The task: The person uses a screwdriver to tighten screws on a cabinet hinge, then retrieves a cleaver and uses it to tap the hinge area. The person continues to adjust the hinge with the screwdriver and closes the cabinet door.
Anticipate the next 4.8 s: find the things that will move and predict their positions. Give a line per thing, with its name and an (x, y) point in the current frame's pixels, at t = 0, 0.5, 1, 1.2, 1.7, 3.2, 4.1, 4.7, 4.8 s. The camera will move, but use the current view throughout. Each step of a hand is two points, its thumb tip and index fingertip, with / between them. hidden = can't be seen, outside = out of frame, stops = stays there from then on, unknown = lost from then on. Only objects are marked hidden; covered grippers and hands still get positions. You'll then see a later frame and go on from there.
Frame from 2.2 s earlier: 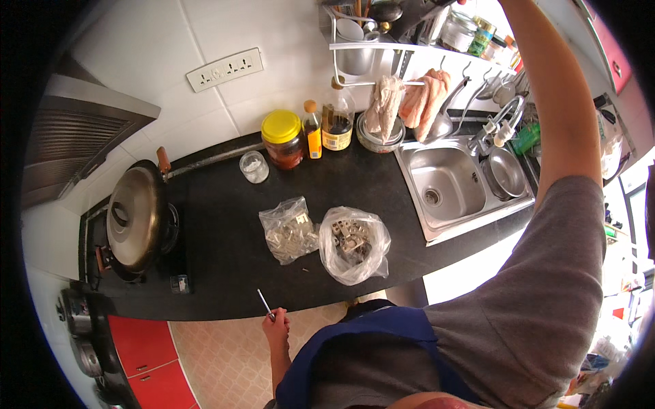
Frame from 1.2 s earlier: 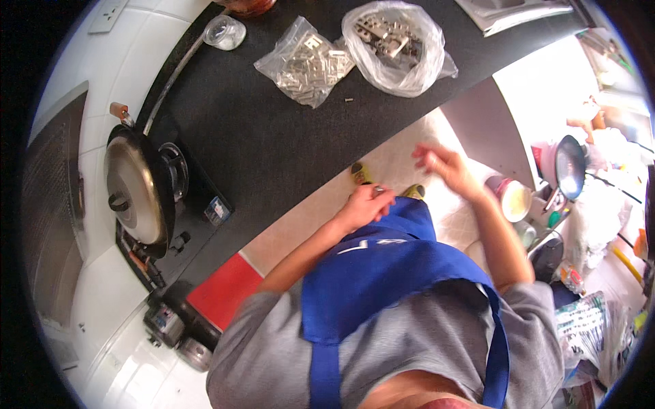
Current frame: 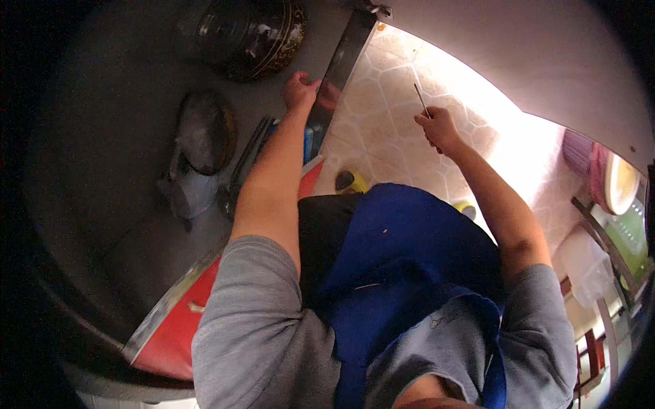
red-handled screwdriver: (429, 117) (443, 103) (454, 118) (462, 122) (427, 79) (463, 111) (451, 125) (445, 124) (443, 123)
left hand: (316, 84)/(309, 83) (325, 77)/(323, 76) (348, 22)/(348, 20) (351, 16)/(349, 14) (346, 35)/(345, 27) (340, 15)/(338, 13) (362, 9)/(359, 9) (359, 2)/(353, 1) (361, 3)/(354, 3)
right hand: (417, 117)/(423, 125) (433, 103)/(437, 110) (442, 118)/(446, 123) (452, 119)/(453, 123) (427, 83)/(427, 83) (451, 107)/(453, 112) (439, 122)/(441, 128) (433, 121)/(435, 126) (430, 120)/(433, 125)

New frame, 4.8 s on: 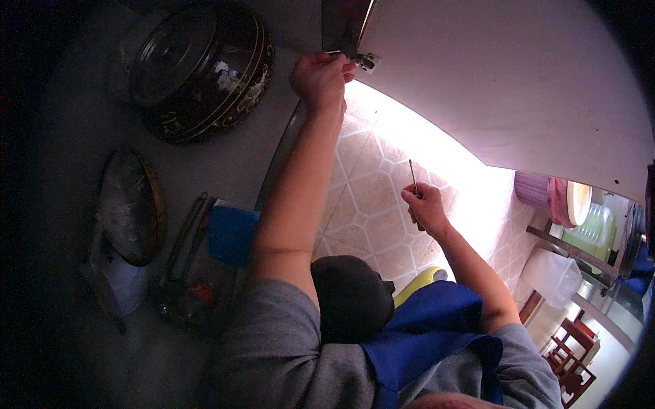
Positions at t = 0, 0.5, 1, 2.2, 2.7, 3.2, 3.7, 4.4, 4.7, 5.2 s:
red-handled screwdriver: (417, 193) (411, 170) (430, 194) (405, 218) (419, 160) (403, 115) stops
left hand: (342, 57)/(334, 56) (329, 60)/(322, 58) (322, 78)/(323, 71) (322, 44)/(323, 39) (328, 45)/(326, 40) (320, 46)/(314, 40) (321, 51)/(320, 47) (326, 57)/(325, 56) (330, 54)/(327, 53) (333, 52)/(324, 45)
right hand: (404, 192)/(405, 197) (394, 166)/(396, 170) (413, 189)/(413, 193) (391, 216)/(393, 221) (419, 137)/(413, 135) (411, 101)/(406, 89) (407, 99)/(408, 86) (413, 98)/(410, 88) stops

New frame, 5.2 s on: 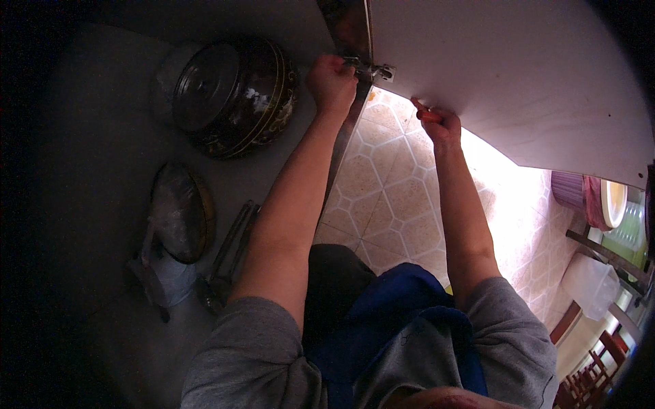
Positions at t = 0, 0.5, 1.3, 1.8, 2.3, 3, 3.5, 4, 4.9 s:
cabinet door with white inner face: (512, 77) (511, 86) (510, 93) (511, 92) (512, 92) (508, 93) (508, 94) (505, 94) (501, 85)
left hand: (350, 67)/(340, 61) (351, 59)/(340, 52) (357, 56)/(353, 53) (355, 56)/(348, 54) (352, 55)/(345, 48) (358, 55)/(344, 57) (356, 56)/(350, 53) (353, 58)/(347, 57) (351, 65)/(345, 63)

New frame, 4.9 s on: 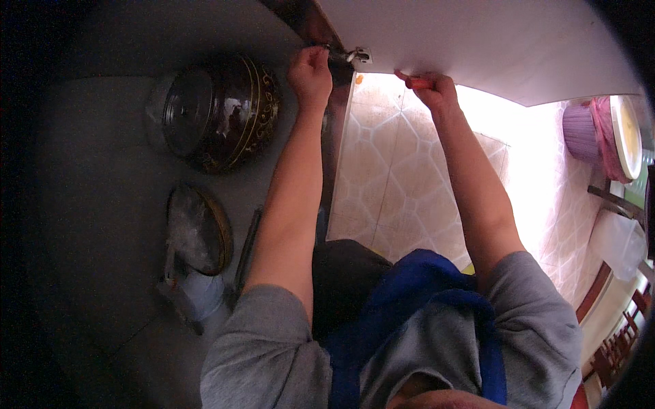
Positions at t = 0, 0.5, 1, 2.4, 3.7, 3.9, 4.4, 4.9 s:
red-handled screwdriver: (423, 83) (350, 103) (337, 89) (335, 92) (320, 99) (314, 100) (320, 95) (325, 90)
left hand: (326, 53)/(320, 53) (316, 51)/(321, 49) (317, 51)/(321, 47) (326, 53)/(326, 47) (311, 86)/(337, 101) (310, 92)/(327, 116) (326, 97)/(332, 97) (326, 89)/(334, 88)
right hand: (426, 71)/(419, 63) (337, 87)/(339, 102) (319, 64)/(323, 83) (318, 62)/(316, 80) (314, 64)/(316, 82) (310, 62)/(309, 78) (307, 69)/(317, 83) (320, 83)/(324, 88)

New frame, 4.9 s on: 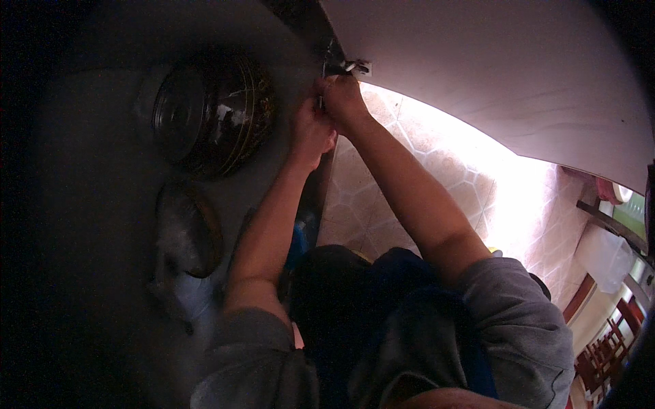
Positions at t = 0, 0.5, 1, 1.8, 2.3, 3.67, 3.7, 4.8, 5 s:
red-handled screwdriver: (321, 99) (312, 93) (343, 105) (338, 106) (318, 91) (327, 104) stops
left hand: (324, 101)/(331, 99) (297, 92)/(313, 95) (334, 102)/(353, 108) (326, 97)/(347, 117) (324, 107)/(321, 99) (319, 100)/(332, 110) stops
right hand: (317, 90)/(321, 94) (311, 80)/(306, 88) (331, 82)/(329, 92) (330, 77)/(326, 89) (307, 78)/(305, 87) (325, 72)/(318, 84) (324, 71)/(317, 83) (320, 74)/(315, 85) (320, 75)/(316, 87)

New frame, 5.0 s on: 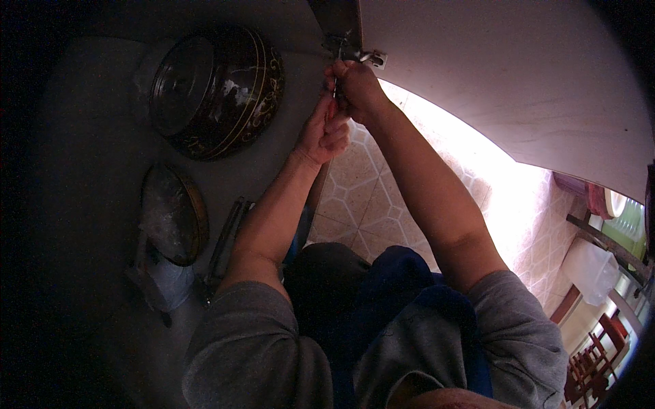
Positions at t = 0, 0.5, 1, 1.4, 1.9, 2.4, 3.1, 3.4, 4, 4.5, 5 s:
red-handled screwdriver: (335, 95) (323, 86) (325, 93) (314, 89) (453, 137) (578, 196) (581, 192) (575, 187) (574, 199) (577, 182) (579, 171)
cabinet door with white inner face: (510, 77) (510, 77) (510, 77) (510, 77) (510, 77) (517, 68) (533, 50) (525, 55) (522, 69) (524, 59) (526, 45)
left hand: (326, 93)/(339, 99) (323, 92)/(332, 90) (320, 90)/(331, 99) (325, 91)/(314, 89) (363, 112)/(360, 106) (326, 51)/(328, 48) (316, 49)/(325, 50) (314, 46)/(323, 48) (334, 49)/(339, 48) (334, 49)/(338, 47) (328, 49)/(332, 51)
right hand: (332, 65)/(326, 75) (320, 67)/(315, 74) (319, 68)/(321, 70) (321, 64)/(315, 70) (442, 134)/(444, 145) (576, 168)/(579, 175) (578, 154)/(579, 163) (578, 153)/(579, 156) (580, 164)/(582, 173) (585, 149)/(587, 155) (583, 137)/(586, 138)

